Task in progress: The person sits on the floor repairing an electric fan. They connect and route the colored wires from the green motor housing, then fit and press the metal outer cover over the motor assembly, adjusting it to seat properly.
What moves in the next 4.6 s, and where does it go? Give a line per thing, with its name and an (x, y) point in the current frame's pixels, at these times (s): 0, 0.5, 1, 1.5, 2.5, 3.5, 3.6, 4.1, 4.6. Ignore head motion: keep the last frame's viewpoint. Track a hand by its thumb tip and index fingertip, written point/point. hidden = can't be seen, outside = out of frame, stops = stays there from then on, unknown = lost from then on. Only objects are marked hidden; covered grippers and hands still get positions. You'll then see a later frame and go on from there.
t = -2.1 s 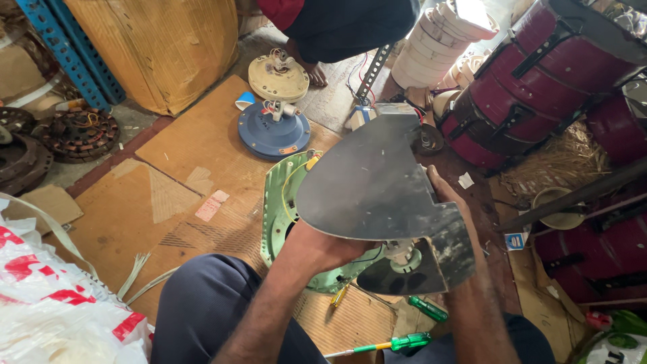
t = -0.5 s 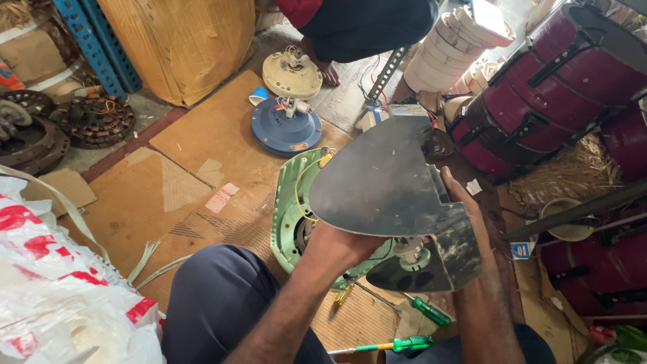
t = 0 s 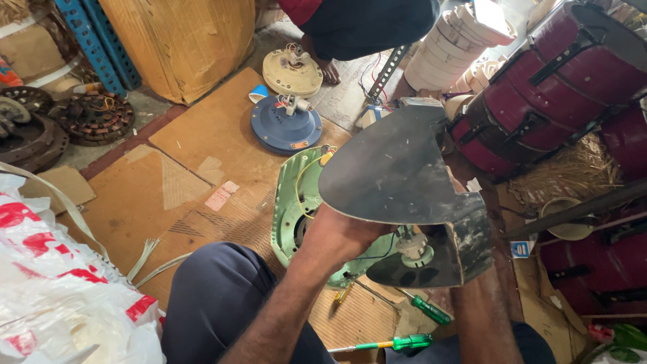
black curved fan cover: (406, 189) (407, 190) (405, 190) (400, 194) (410, 189) (406, 185) (403, 186) (422, 179) (428, 179)
bunch of colored motor wires: hidden hidden hidden hidden (386, 235) (391, 228) (391, 229) (379, 220) (377, 211)
left hand: (403, 222)/(397, 189) (403, 219)/(398, 189) (399, 219)/(397, 193) (398, 225)/(395, 200) (377, 226)/(373, 218) (396, 229)/(398, 228) (393, 231)/(394, 228) (357, 212)/(361, 212) (336, 206)/(337, 205)
right hand: (453, 182)/(427, 187) (454, 182)/(429, 186) (448, 178)/(423, 183) (445, 175)/(420, 179) (464, 182)/(436, 182) (463, 178)/(437, 178) (462, 178)/(437, 178) (475, 180)/(448, 179) (484, 175)/(458, 173)

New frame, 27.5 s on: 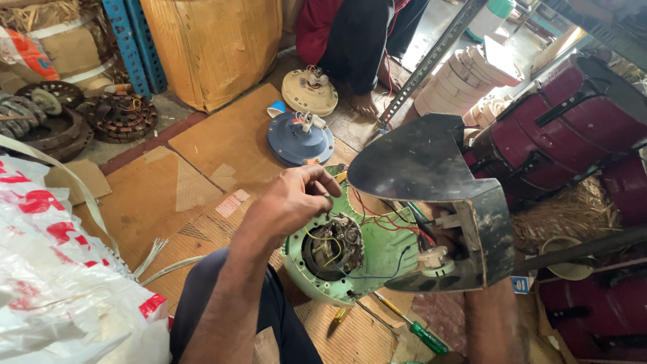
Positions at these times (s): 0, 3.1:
bunch of colored motor wires: (372, 214) (329, 235)
left hand: (327, 206)/(336, 196) (397, 202)/(400, 186)

